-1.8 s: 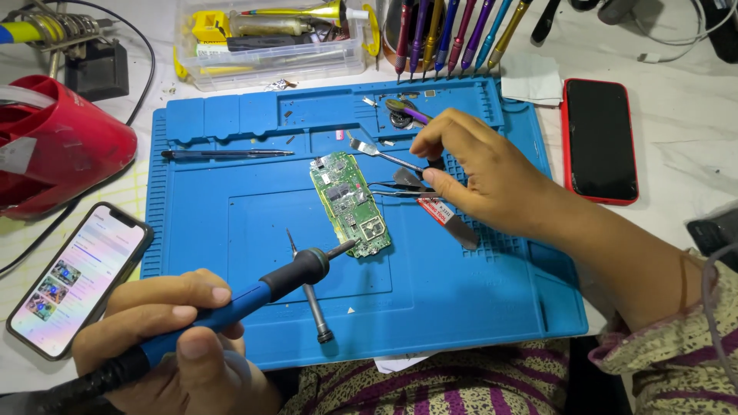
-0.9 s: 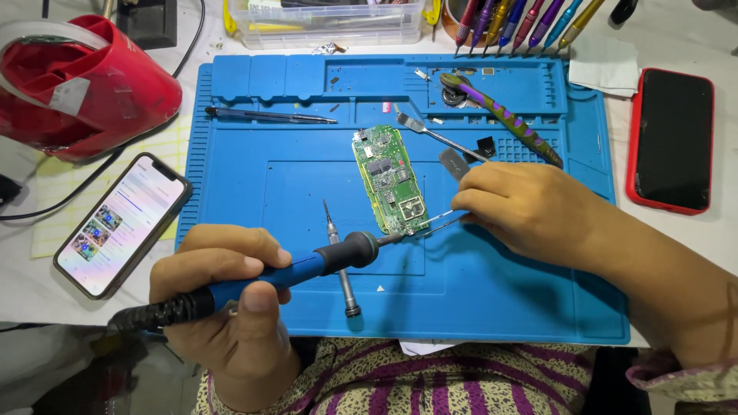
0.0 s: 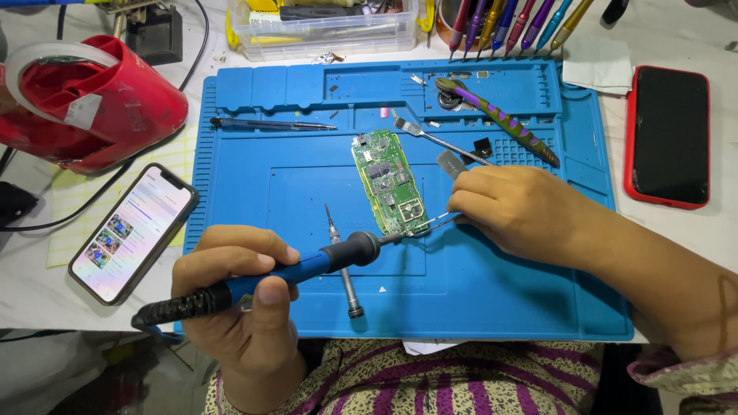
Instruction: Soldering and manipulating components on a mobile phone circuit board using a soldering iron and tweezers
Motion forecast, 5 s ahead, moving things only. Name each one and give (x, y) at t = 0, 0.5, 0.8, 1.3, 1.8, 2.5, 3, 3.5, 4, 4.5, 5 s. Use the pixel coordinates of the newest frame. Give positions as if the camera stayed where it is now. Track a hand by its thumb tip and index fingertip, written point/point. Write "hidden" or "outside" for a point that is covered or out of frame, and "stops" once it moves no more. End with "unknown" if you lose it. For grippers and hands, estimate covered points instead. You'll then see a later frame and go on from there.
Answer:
blue and black soldering iron: (286, 274) (291, 276) (271, 288) (210, 305) (216, 298) (261, 285) (270, 282) (275, 279) stops
left hand: (267, 278)/(256, 267) (274, 279)/(266, 268) (260, 291)/(261, 278) (212, 315)/(204, 286) (239, 280)/(197, 289) (271, 272)/(230, 272) (286, 268)/(239, 268) (288, 266)/(247, 266) (293, 266)/(250, 266) (293, 268)/(248, 268) (294, 267)/(254, 267)

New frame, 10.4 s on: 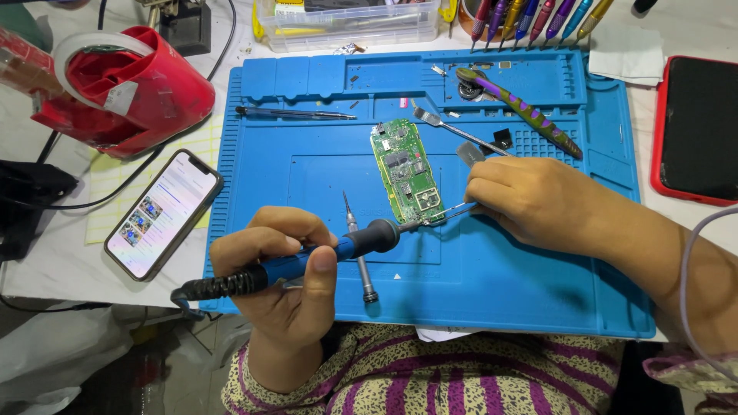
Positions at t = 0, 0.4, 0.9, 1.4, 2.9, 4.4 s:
blue and black soldering iron: (309, 262) (307, 263) (311, 263) (322, 276) (321, 273) (310, 274)
curved metal tweezers: (473, 206) (473, 206) (473, 207) (471, 208) (474, 206) (471, 223)
left hand: (322, 250)/(283, 249) (321, 250)/(279, 248) (325, 252)/(283, 250) (337, 264)/(296, 263) (337, 259)/(299, 258) (322, 263)/(280, 261)
right hand: (478, 203)/(478, 201) (476, 204)/(478, 202) (476, 203)/(478, 202) (480, 201)/(474, 202) (479, 204)/(481, 203) (472, 212)/(491, 230)

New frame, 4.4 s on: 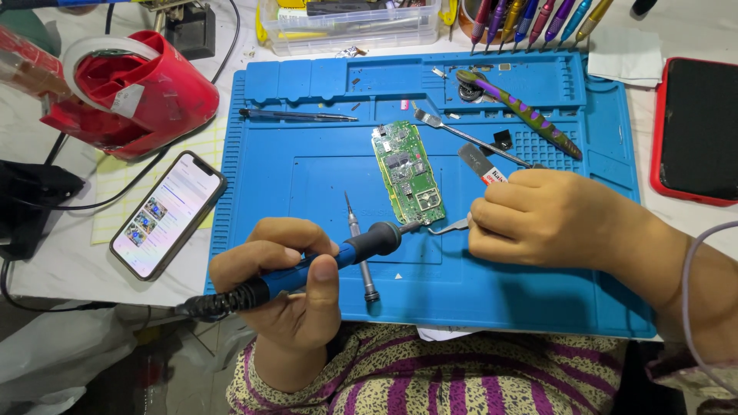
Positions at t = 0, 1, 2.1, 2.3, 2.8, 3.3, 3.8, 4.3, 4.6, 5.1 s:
right hand: (471, 211)/(489, 230) (468, 211)/(487, 228) (468, 214)/(477, 208) stops

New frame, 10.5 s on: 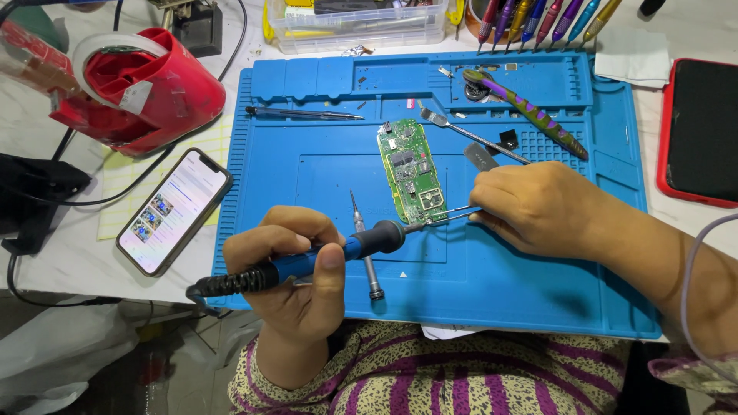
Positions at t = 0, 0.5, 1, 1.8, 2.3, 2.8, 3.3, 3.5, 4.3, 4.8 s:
blue and black soldering iron: (317, 261) (312, 262) (316, 260) (316, 260) (313, 260) (317, 260) (315, 262) (317, 263) (308, 260) (292, 258)
left hand: (331, 247)/(292, 249) (324, 246)/(287, 248) (329, 245)/(293, 247) (330, 245)/(293, 247) (326, 246)/(289, 248) (330, 246)/(293, 248) (329, 249)/(292, 251) (330, 249)/(293, 251) (320, 245)/(282, 247) (310, 247)/(270, 242)
right hand: (472, 215)/(487, 210) (472, 215)/(486, 210) (472, 214)/(487, 209) (472, 213)/(487, 210) (473, 214)/(486, 210) (473, 214)/(485, 210) (473, 213)/(485, 210) (474, 214)/(486, 210) (472, 215)/(487, 210) (485, 208)/(483, 196)

